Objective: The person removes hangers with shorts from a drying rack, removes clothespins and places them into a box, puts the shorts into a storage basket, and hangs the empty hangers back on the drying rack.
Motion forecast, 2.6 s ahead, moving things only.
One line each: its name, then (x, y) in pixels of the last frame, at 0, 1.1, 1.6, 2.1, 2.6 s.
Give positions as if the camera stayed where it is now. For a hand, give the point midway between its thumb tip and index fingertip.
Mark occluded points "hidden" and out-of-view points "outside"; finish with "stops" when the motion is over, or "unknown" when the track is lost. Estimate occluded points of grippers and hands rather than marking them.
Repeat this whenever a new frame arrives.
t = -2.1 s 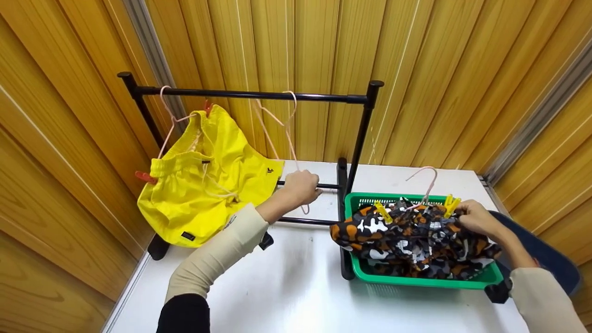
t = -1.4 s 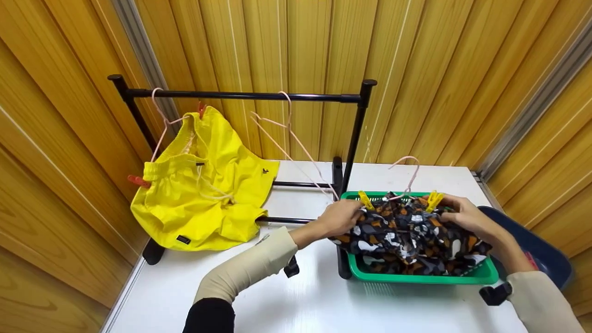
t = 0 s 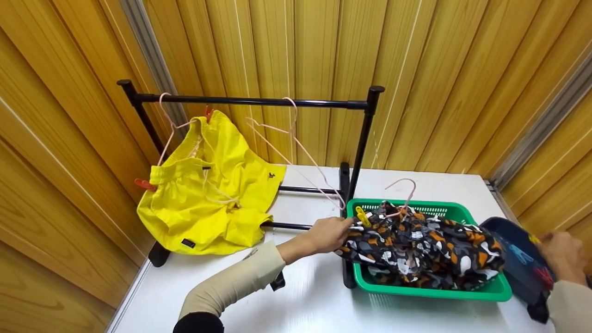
yellow clothespin: (535, 240) (544, 277) stops
right hand: (549, 245) (534, 239) (419, 233) (365, 218) (369, 224)

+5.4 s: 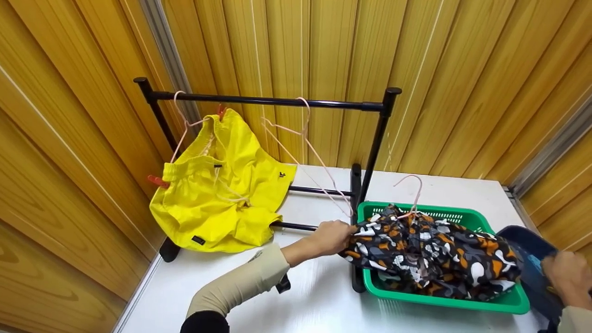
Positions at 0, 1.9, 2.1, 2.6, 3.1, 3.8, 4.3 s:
camouflage shorts: (433, 254) (424, 265) (427, 264) (424, 262) (439, 258) (424, 265) (424, 265)
pink hanger: (412, 215) (418, 214) (435, 218) (487, 227) (507, 224) (459, 224) (396, 220)
left hand: (358, 242) (369, 225) (379, 226) (358, 217) (426, 249) (373, 236) (272, 74)
right hand: (555, 261) (501, 209) (451, 206) (484, 207) (525, 207) (473, 213) (397, 207)

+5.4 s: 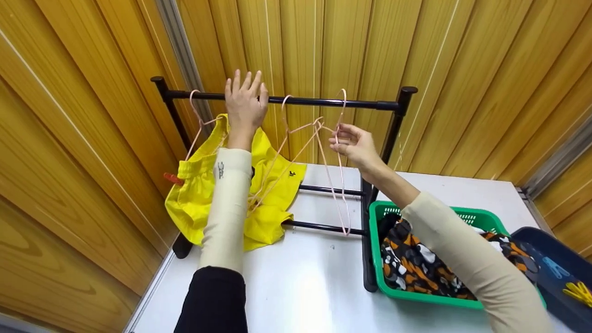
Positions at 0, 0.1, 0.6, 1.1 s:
pink hanger: (335, 157) (331, 156) (329, 154) (314, 155)
right hand: (339, 140) (335, 141) (329, 134) (318, 142)

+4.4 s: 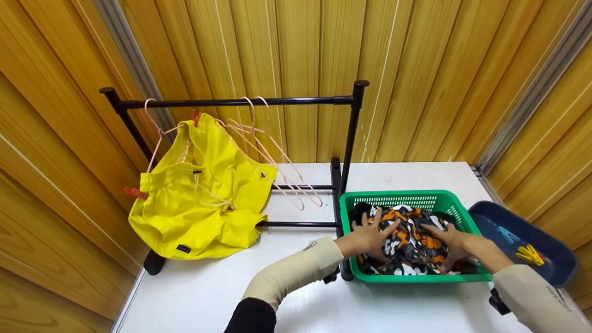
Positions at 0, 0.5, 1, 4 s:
left hand: (400, 243) (393, 249) (389, 243) (165, 151)

